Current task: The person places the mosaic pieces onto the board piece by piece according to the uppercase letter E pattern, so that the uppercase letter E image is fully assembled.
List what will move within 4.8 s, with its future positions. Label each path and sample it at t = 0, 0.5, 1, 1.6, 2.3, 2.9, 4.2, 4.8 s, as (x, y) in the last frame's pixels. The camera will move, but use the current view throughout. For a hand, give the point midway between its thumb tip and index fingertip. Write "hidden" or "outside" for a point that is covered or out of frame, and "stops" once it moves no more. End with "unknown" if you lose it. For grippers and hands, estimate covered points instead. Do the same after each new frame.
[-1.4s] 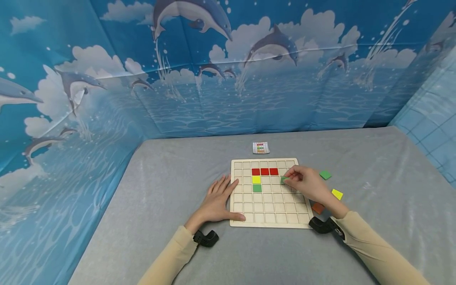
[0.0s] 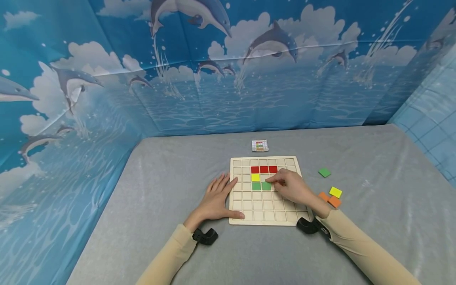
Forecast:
green square tile: (324, 173) (324, 173) (324, 173) (324, 173) (324, 171) (321, 175) (296, 177) (277, 184)
right hand: (278, 183) (277, 183) (282, 183) (315, 167) (329, 171) (326, 177) (302, 179) (284, 185)

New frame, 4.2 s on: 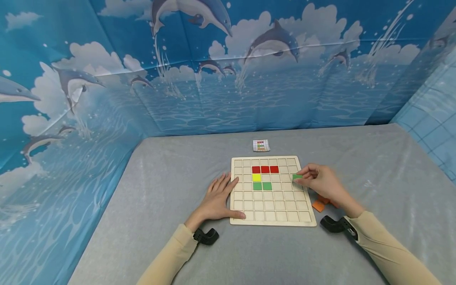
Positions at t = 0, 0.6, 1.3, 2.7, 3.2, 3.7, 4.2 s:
green square tile: (297, 177) (278, 184) stops
right hand: (303, 179) (286, 185) (284, 185) (289, 188) (320, 185) (338, 192) (342, 193)

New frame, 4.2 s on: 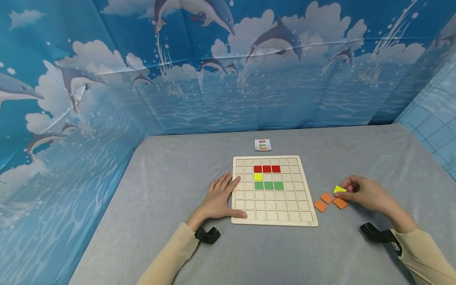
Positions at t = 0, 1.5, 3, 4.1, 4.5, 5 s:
yellow square tile: (340, 190) (283, 190) (259, 195) stops
orange square tile: (321, 206) (321, 206) (321, 206) (321, 206) (320, 205) (317, 197)
right hand: (345, 193) (293, 191) (269, 195) (318, 194) (325, 205) (324, 198)

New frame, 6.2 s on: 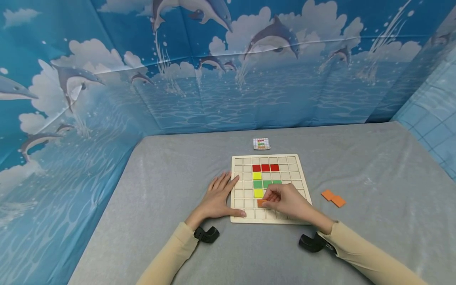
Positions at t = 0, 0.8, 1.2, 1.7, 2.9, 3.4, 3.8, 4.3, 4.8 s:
orange square tile: (338, 201) (338, 201) (338, 201) hidden (337, 200) (335, 198) (336, 196) (335, 195) (323, 188)
right hand: (271, 205) (268, 203) (270, 206) (301, 197) (338, 201) (336, 200) (338, 200) (338, 197) (325, 191)

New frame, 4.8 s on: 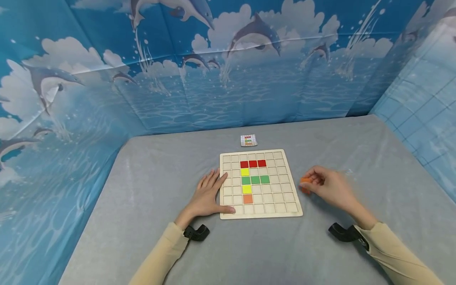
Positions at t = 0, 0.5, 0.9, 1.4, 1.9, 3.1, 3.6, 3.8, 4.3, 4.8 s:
orange square tile: (306, 180) (264, 194) (257, 197) stops
orange square tile: (306, 190) (306, 190) (306, 190) (306, 190) (306, 190) (306, 190) (307, 189) (307, 189) (299, 188) (279, 192)
right hand: (309, 184) (271, 195) (264, 197) (265, 197) (265, 199) (316, 184) (316, 190) (316, 191) (307, 191) (288, 193)

